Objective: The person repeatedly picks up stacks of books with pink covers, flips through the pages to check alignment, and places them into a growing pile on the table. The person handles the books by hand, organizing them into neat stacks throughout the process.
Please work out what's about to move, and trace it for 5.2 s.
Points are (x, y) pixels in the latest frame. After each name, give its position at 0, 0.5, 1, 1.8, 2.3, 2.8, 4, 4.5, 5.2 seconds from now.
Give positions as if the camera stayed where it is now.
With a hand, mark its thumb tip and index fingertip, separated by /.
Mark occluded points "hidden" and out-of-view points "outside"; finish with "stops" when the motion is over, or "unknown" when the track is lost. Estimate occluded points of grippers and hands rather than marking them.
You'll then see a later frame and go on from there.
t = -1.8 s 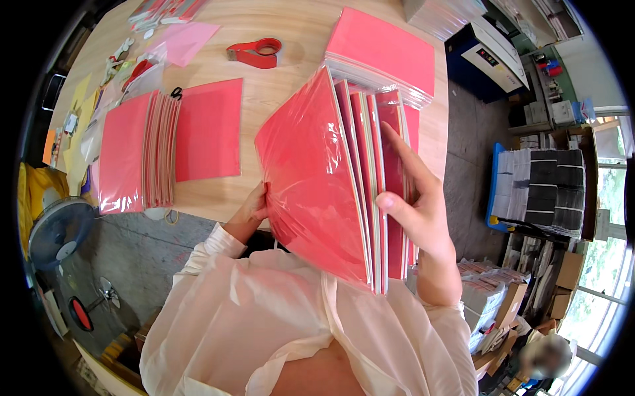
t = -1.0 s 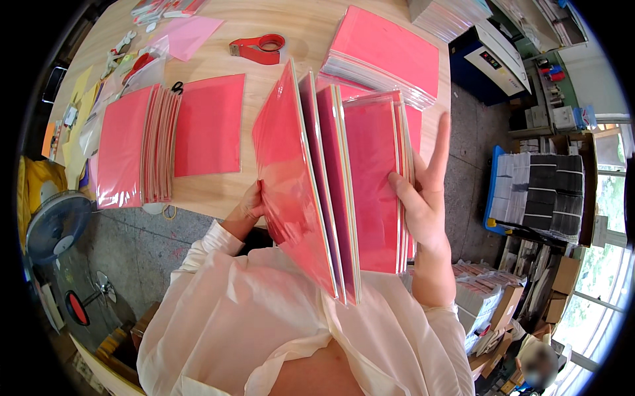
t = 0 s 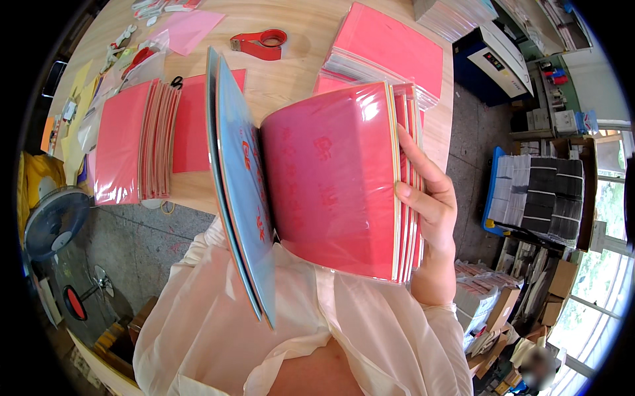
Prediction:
bundle of pink plastic-wrapped books: (322, 183) (326, 182) (332, 176) (323, 187) (327, 182) (308, 190) (203, 175) (300, 111) (380, 144)
left hand: (264, 175)/(289, 165) (262, 173)/(285, 161) (260, 172)/(281, 160) (252, 186)/(266, 162) (248, 182)/(268, 152) (249, 194)/(251, 169) (174, 180)/(184, 173) (251, 144)/(251, 132) (338, 205)/(334, 200)
right hand: (395, 190)/(395, 133) (394, 190)/(395, 137) (383, 195)/(388, 140) (383, 195)/(381, 181) (383, 200)/(382, 185) (354, 203)/(388, 157) (435, 145)/(431, 138) (424, 135)/(435, 131) (419, 110)/(414, 101)

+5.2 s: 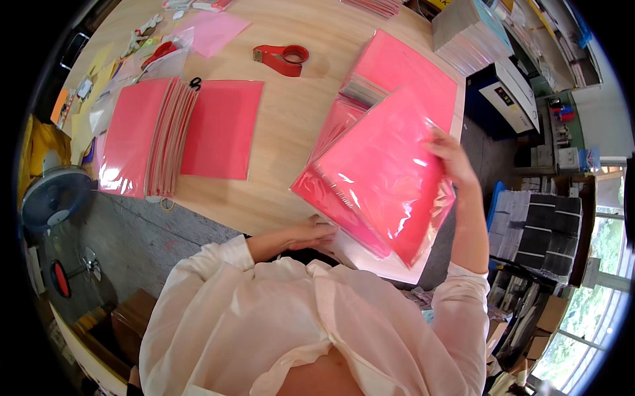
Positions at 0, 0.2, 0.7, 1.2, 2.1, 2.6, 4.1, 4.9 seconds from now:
bundle of pink plastic-wrapped books: (385, 173) (365, 179) (372, 150) (374, 155) (372, 149) stops
thick bundle of pink wrapped books: (137, 137) (137, 137) (137, 137) (137, 137) (137, 137) (141, 140) (132, 139) (231, 195)
left hand: (338, 228)/(334, 222) (354, 223)/(358, 216) (367, 196)/(372, 197) (318, 124)/(315, 128) (226, 146)/(204, 125) (108, 140)/(117, 143) (126, 186)/(110, 186) (188, 213)/(179, 188)
right hand: (426, 145)/(422, 135) (387, 146)/(388, 136) (423, 158)/(440, 146) (429, 192)/(415, 186) (417, 185)/(422, 175) (163, 133)/(171, 136) (170, 114)/(171, 68) (308, 226)/(324, 187)

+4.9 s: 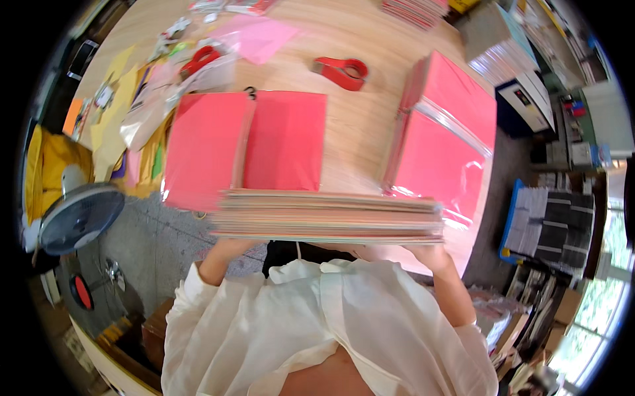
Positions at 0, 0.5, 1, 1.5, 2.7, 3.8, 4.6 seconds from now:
thick bundle of pink wrapped books: (327, 216) (407, 245) (402, 253) (397, 260) stops
left hand: (265, 231)/(254, 206) (362, 241)/(365, 206) (360, 251)/(362, 219) (352, 258)/(361, 230) (342, 246)/(353, 244) (333, 246)/(348, 238) (342, 238)/(358, 227)
right hand: (394, 241)/(411, 206) (438, 257)/(453, 239) (439, 262)/(442, 247) (440, 248)/(432, 226) (392, 252)/(385, 221) stops

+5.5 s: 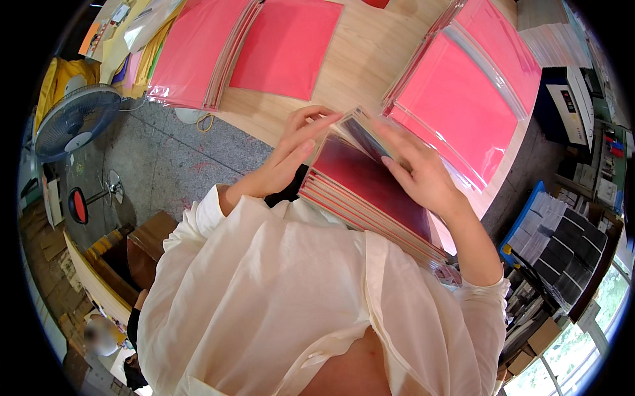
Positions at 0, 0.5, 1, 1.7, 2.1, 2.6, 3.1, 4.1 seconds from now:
left hand: (313, 141)/(340, 128) (312, 156)/(338, 143) (292, 155)/(303, 164) (307, 149)/(334, 151) (290, 175)/(312, 168) (316, 167)/(316, 157) (306, 161)/(300, 158) (301, 185)/(309, 175)
right hand: (385, 163)/(372, 130) (379, 177)/(365, 139) (388, 160)/(366, 141) (382, 171)/(361, 147) (383, 169)/(370, 138) (374, 190)/(367, 144) (384, 168)/(363, 150) (381, 171)/(357, 159)

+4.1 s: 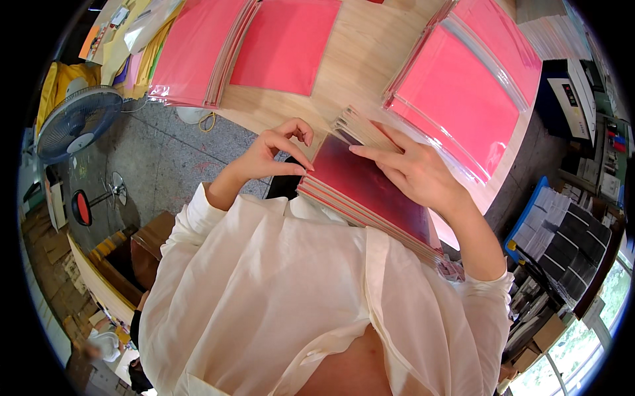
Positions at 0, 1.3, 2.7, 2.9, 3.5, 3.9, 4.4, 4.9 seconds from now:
thick bundle of pink wrapped books: (379, 192) (400, 169) (473, 119) (470, 101) (463, 99) (460, 96) stops
left hand: (303, 178)/(311, 168) (359, 149)/(364, 118) (433, 67)/(448, 67) (432, 47)/(447, 54) (423, 55)/(434, 59) (408, 48)/(428, 53) (431, 40)/(429, 55) (423, 47)/(419, 58)
right hand: (382, 162)/(357, 150) (435, 205)/(463, 190) (523, 175)/(527, 160) (522, 151)/(521, 136) (508, 146)/(508, 129) (505, 146)/(501, 126) (516, 145)/(500, 137) (516, 153)/(497, 143)

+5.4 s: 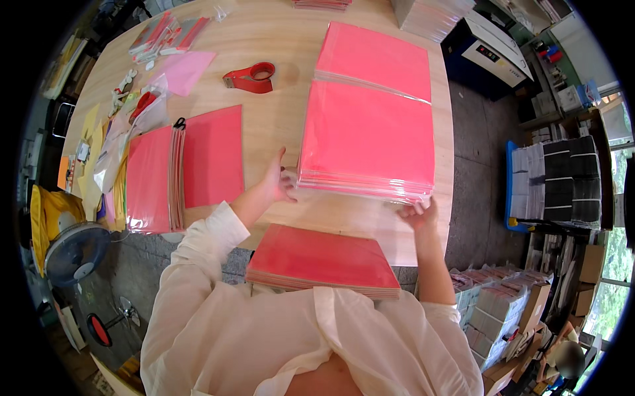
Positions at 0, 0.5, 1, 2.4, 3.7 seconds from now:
thick bundle of pink wrapped books: (368, 137) (366, 136) (366, 134) (374, 79) (354, 76)
pile of pink wrapped books: (366, 163) (364, 151) (364, 148) (373, 93) (351, 94)
tall pile of pink wrapped books: (375, 60) (375, 60) (371, 55) (373, 20) (348, 23)
left hand: (283, 145)/(285, 168) (295, 152)/(318, 156) (301, 148)/(316, 151) (314, 92)/(330, 98) (273, 263)/(269, 225)
right hand: (434, 193)/(417, 194) (415, 181)/(394, 170) (417, 176)/(398, 164) (421, 118)/(402, 107) (383, 257)/(378, 235)

